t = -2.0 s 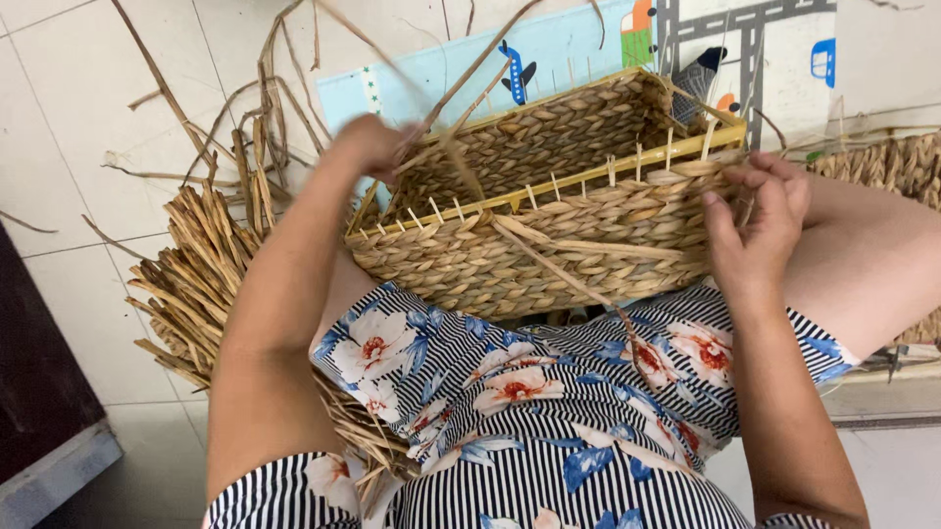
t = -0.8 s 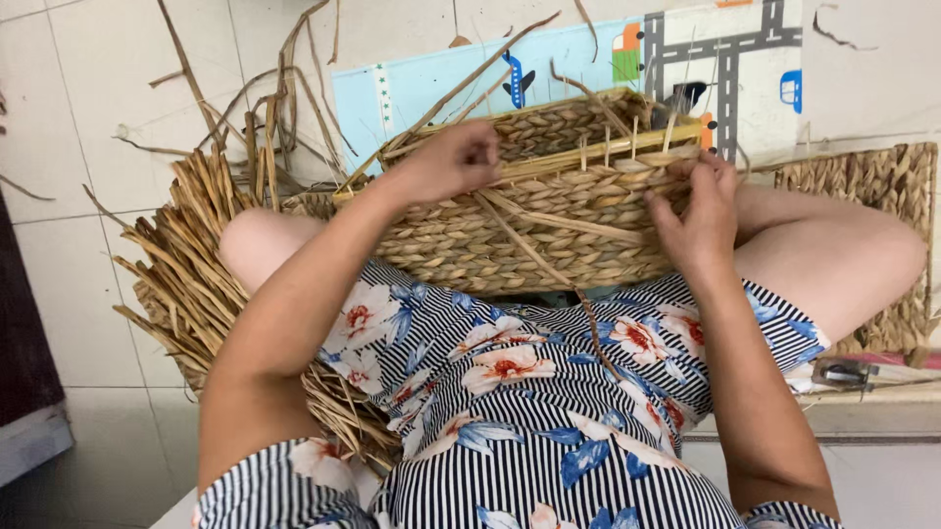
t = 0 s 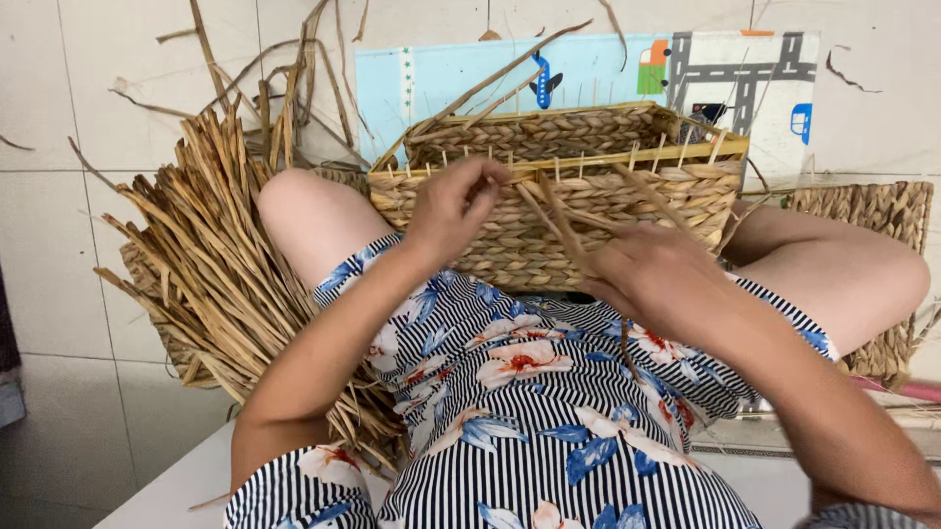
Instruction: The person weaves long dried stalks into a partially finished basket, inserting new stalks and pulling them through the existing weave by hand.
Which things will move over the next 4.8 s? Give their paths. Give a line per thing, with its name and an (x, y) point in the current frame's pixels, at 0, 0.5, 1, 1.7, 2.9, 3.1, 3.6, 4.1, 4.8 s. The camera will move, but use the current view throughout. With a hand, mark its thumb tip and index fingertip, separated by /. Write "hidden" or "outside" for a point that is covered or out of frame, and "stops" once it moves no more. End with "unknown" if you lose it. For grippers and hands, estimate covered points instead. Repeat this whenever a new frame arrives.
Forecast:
dried weaving stalk: (647, 194) (688, 187) (686, 180) (649, 154) (636, 187) (644, 169) (701, 179) (704, 132) (666, 180)
left hand: (497, 196)/(508, 188) (546, 166)/(547, 168) (562, 183)/(560, 170) (553, 176)/(552, 166) (550, 166)/(545, 170) (557, 159)/(558, 153) (570, 180)/(575, 168) (569, 180)/(570, 170) (577, 171)/(568, 171)
right hand: (583, 287)/(599, 274) (875, 188)/(882, 171) (620, 163)/(617, 154) (580, 185)/(578, 190) (624, 194)/(629, 192) (669, 176)/(667, 173) (639, 166)/(646, 164) (595, 176)/(586, 174) (640, 170)/(647, 162)

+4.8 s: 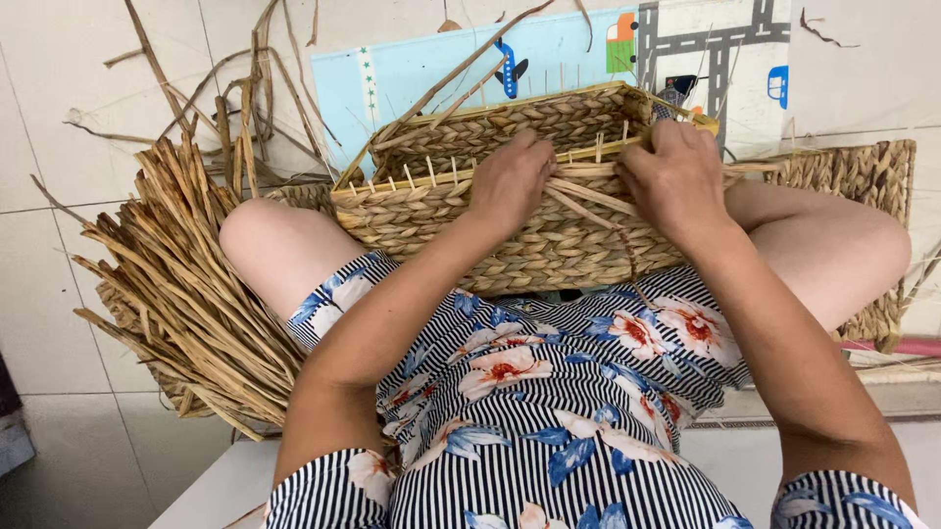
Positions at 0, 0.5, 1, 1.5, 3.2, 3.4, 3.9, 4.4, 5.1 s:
dried weaving stalk: (647, 172) (653, 177) (672, 144) (653, 111) (677, 162) (662, 162) (677, 114) (705, 133) (676, 148)
left hand: (554, 168)/(545, 168) (543, 154)/(535, 149) (556, 166)/(556, 166) (563, 171)/(550, 163) (546, 165)/(557, 151) (555, 170)/(565, 157) (564, 167)/(562, 160) (572, 158)/(573, 151) (569, 162)/(574, 150)
right hand: (618, 164)/(625, 155) (632, 168)/(642, 165) (610, 194)/(612, 175) (615, 184)/(598, 160) (745, 177)/(746, 157) (619, 221)/(620, 203) (599, 170)/(599, 161) (612, 174)/(612, 165) (589, 186)/(587, 177)

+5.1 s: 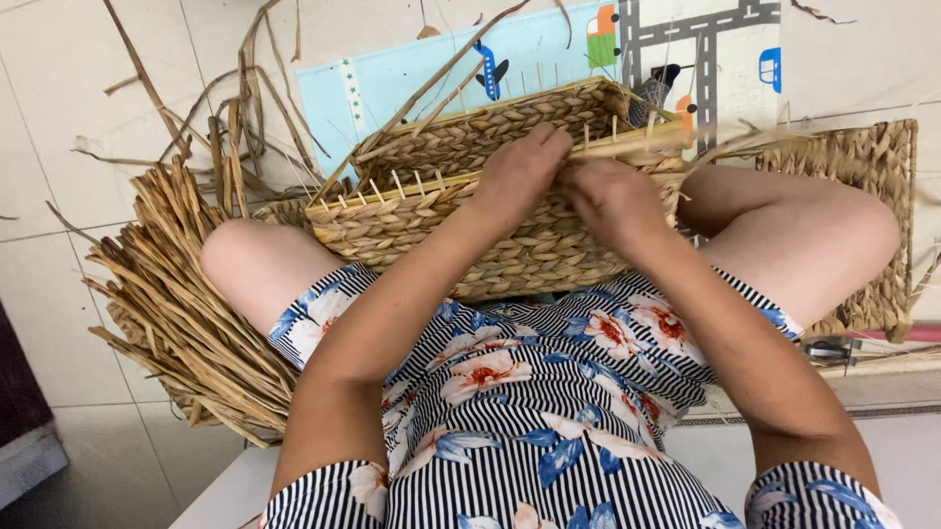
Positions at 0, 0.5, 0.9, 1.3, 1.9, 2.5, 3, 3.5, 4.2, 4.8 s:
partly woven rectangular basket: (500, 193) (499, 189) (497, 191) (499, 192) (495, 194) (499, 190) (498, 183) (496, 191) (555, 172) (578, 161)
dried weaving stalk: (662, 143) (635, 174) (653, 166) (670, 164) (694, 164) (709, 139) (688, 136) (651, 195) (633, 204) (633, 204)
left hand: (554, 162)/(559, 150) (558, 153)/(550, 153) (565, 166)/(569, 156) (576, 175)/(582, 168) (581, 162)/(580, 155) (584, 163)/(573, 161) (581, 158)/(568, 159) (577, 155)/(578, 156) (447, 146)/(444, 135) (228, 334)/(225, 335)
right hand: (575, 185)/(573, 177) (630, 175)/(641, 171) (619, 184)/(634, 168) (619, 178)/(632, 173) (615, 189)/(616, 178) (642, 124)/(667, 120) (601, 153)/(595, 138) (633, 152)/(629, 137) (693, 141)/(730, 146) (746, 109)/(754, 117)

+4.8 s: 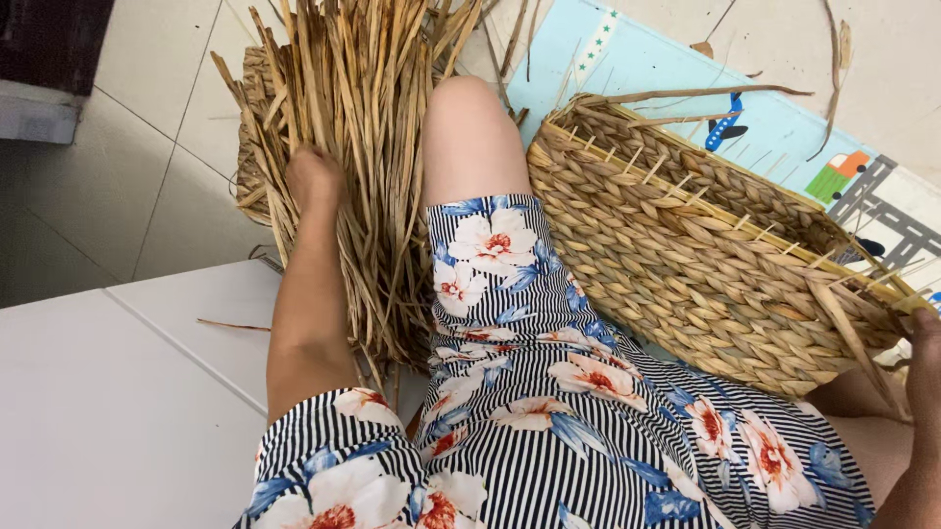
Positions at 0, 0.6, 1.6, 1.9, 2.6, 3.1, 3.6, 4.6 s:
partly woven rectangular basket: (713, 247) (718, 243) (704, 242) (712, 239) (712, 239) (673, 237) (655, 230) (647, 223)
dried weaving stalk: (853, 338) (853, 338) (853, 338) (853, 338) (853, 338) (853, 343) (854, 347) (829, 318)
long pale dried stalk: hidden hidden (254, 29) (558, 200) (831, 246) outside outside outside
left hand: (325, 158)/(321, 157) (368, 160)/(354, 167) (213, 31)/(215, 37) (609, 221)/(615, 211) (551, 119)/(558, 113) (842, 301)/(845, 297) (790, 280)/(791, 272) (793, 279)/(810, 267)
right hand: (919, 315)/(911, 325) (885, 317)/(903, 313) (852, 285)/(869, 283) (680, 269)/(718, 240) (922, 344)/(938, 324) (870, 325)/(889, 302) (831, 288)/(840, 278) (853, 342)/(869, 340)

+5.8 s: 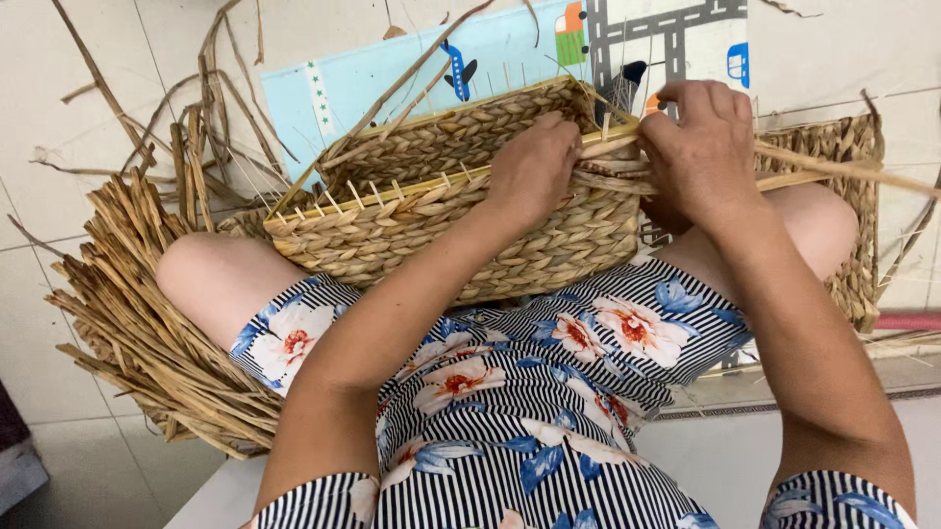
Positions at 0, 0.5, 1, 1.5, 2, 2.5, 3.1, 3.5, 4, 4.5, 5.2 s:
long pale dried stalk: (794, 159) (789, 105) (795, 48) (723, 74) (784, 144) (807, 171) (792, 181) (787, 154) (786, 68) (743, 87) (817, 157)
left hand: (574, 149)/(569, 151) (581, 147)/(588, 140) (596, 143)/(591, 140) (594, 140)/(592, 138) (591, 142)/(594, 133) (595, 144)/(595, 136) (612, 144)/(618, 124) (606, 130)/(608, 127) (621, 140)/(619, 134) (616, 133)/(611, 128) (600, 125)/(608, 107)
right hand: (644, 141)/(652, 130) (647, 174)/(661, 155) (660, 127)/(672, 113) (607, 217)/(601, 207) (618, 164)/(612, 146) (621, 162)/(624, 156) (639, 154)/(645, 142) (620, 175)/(636, 170) (739, 148)/(764, 112) (626, 167)/(639, 156) (631, 149)/(635, 137)

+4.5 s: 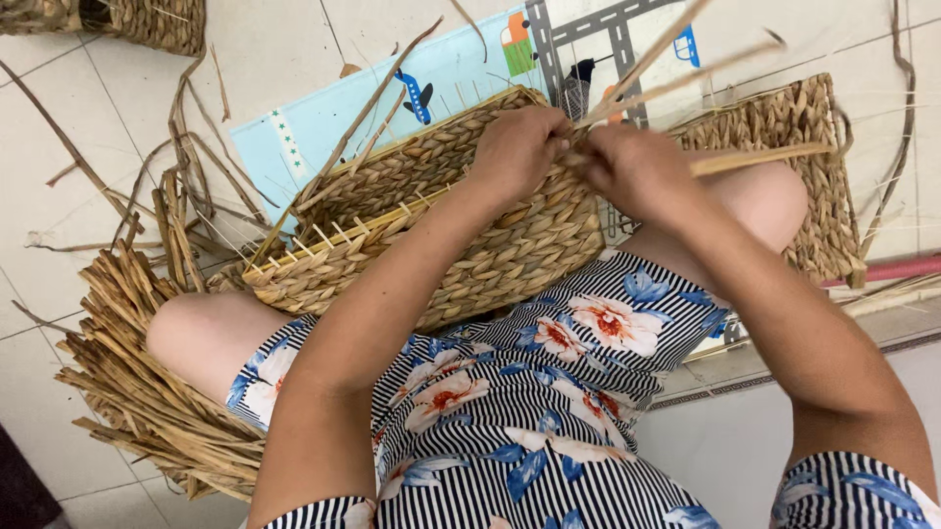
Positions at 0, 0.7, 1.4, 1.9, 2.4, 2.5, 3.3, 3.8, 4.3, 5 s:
long pale dried stalk: (676, 81) (762, 137) (746, 117) (742, 173) (732, 182) (712, 183) (524, 136) (453, 124) (479, 120) (478, 122)
left hand: (565, 143)/(560, 139) (551, 136)/(557, 118) (553, 156)/(551, 159) (536, 158)/(538, 167) (525, 151)/(531, 154) (520, 158)/(529, 155) (488, 137)/(485, 135) (516, 146)/(513, 156) (549, 148)/(544, 141) (534, 121)/(536, 133)
right hand: (582, 173)/(593, 161) (583, 155)/(585, 143) (564, 157)/(575, 148) (560, 174)/(561, 158) (570, 165)/(568, 154) (566, 170)/(564, 158) (582, 175)/(581, 148) (572, 147)/(563, 139) (576, 154)/(568, 139) (577, 163)/(579, 152)

